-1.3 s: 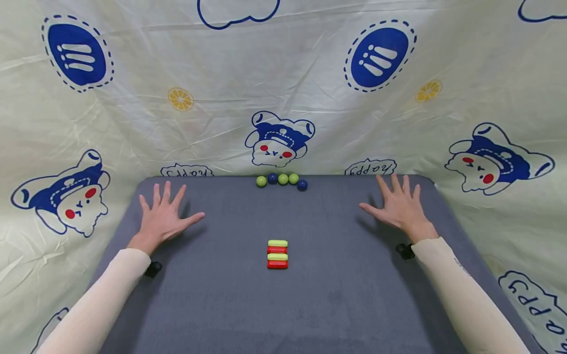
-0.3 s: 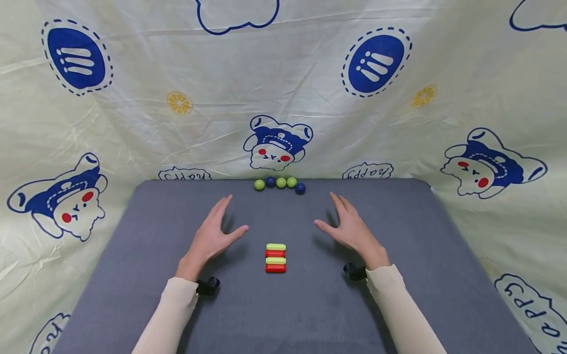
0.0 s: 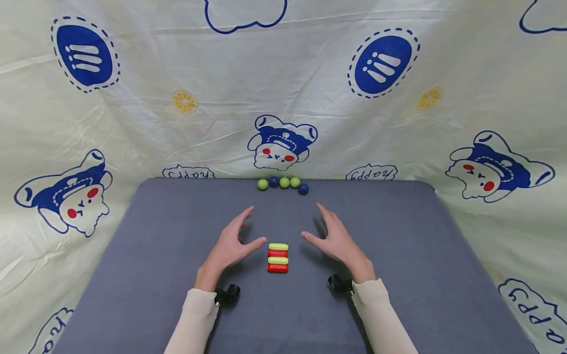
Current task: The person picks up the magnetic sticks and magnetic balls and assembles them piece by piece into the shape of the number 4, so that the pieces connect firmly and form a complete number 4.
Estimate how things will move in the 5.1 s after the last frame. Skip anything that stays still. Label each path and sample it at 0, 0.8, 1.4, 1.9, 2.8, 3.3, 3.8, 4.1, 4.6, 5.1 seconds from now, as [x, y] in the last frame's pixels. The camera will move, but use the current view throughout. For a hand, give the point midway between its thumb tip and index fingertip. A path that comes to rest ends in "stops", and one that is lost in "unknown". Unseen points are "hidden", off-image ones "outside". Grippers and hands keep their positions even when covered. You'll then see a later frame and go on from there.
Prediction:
light green magnetic stick: [278, 247] [278, 247] [279, 245] [280, 247] [280, 241] [284, 233] [281, 225] stops
left hand: [269, 222] [281, 235] [281, 243] [282, 246] [285, 241] [288, 233] [285, 224] stops
right hand: [319, 217] [294, 239] [293, 245] [295, 246] [297, 240] [298, 233] [295, 226] stops

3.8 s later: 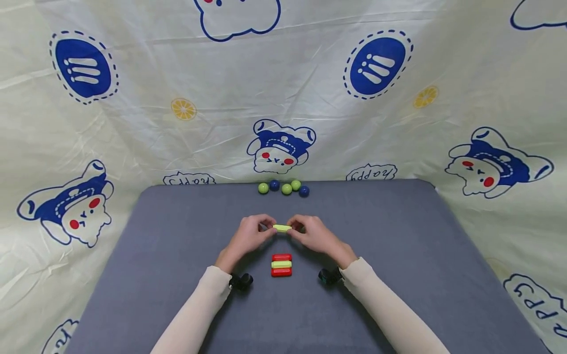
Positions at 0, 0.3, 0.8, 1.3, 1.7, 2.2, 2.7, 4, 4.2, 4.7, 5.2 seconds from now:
green magnetic ball: [263, 188] [263, 188] [263, 188] [263, 188] [263, 188] [263, 188] [263, 188] [263, 188] [263, 189] [261, 193] [262, 205]
left hand: [287, 227] [286, 223] [286, 221] [286, 224] [286, 222] [288, 222] [288, 219] [275, 188] [275, 189] [275, 193] [275, 205]

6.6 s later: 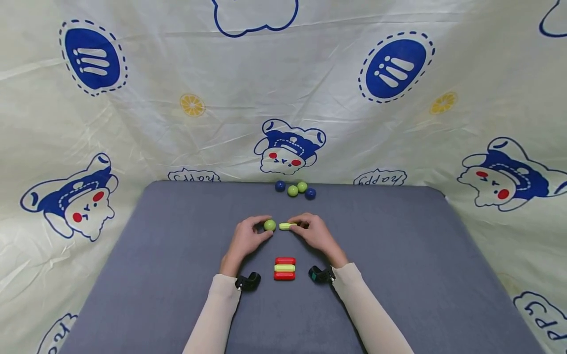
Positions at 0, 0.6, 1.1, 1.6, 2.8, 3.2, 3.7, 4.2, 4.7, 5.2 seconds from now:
right hand: [299, 223] [298, 223] [298, 224] [298, 224] [302, 223] [309, 213] [320, 192] stops

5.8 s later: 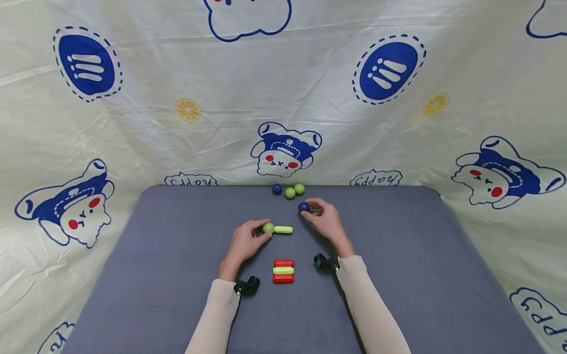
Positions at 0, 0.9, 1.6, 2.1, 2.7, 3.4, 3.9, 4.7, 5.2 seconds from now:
blue magnetic ball: [304, 207] [303, 221] [300, 227] [299, 228] [298, 229] [298, 229] [298, 229] [297, 231] [295, 233]
right hand: [313, 207] [313, 221] [310, 227] [309, 228] [308, 228] [309, 228] [309, 229] [308, 230] [306, 232]

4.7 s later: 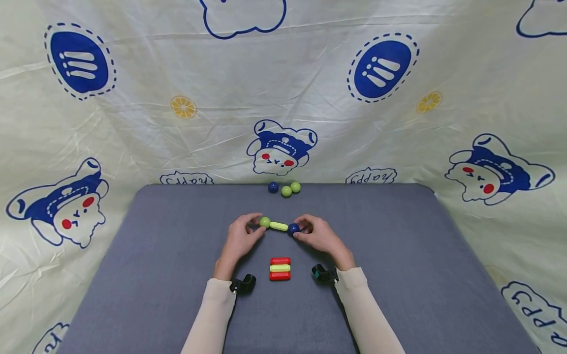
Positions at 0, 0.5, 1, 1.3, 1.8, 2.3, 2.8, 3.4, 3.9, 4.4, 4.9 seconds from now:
light green magnetic stick: [279, 226] [278, 226] [276, 226] [273, 226] [270, 226] stops
blue magnetic ball: [293, 229] [291, 231] [285, 235] [279, 236] [274, 238] [268, 238] stops
red magnetic stick: [280, 261] [280, 261] [280, 261] [280, 261] [280, 261] [280, 261] [280, 261] [282, 256] [284, 243] [290, 234] [286, 236]
left hand: [274, 221] [283, 226] [288, 228] [288, 229] [286, 229] [282, 231] stops
right hand: [304, 228] [302, 230] [298, 234] [295, 235] [296, 240] [292, 255] [293, 259] [295, 254] [298, 241] [303, 233] [300, 234]

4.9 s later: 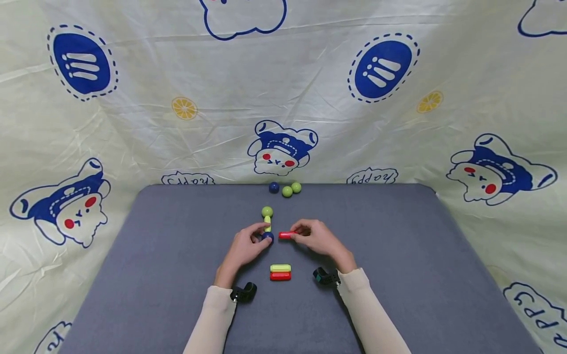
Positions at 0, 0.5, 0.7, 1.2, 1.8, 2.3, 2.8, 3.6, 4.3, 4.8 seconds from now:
right hand: [301, 234] [298, 235] [295, 236] [296, 237] [295, 234] [302, 223] [308, 205] [306, 187] [308, 189] [308, 193]

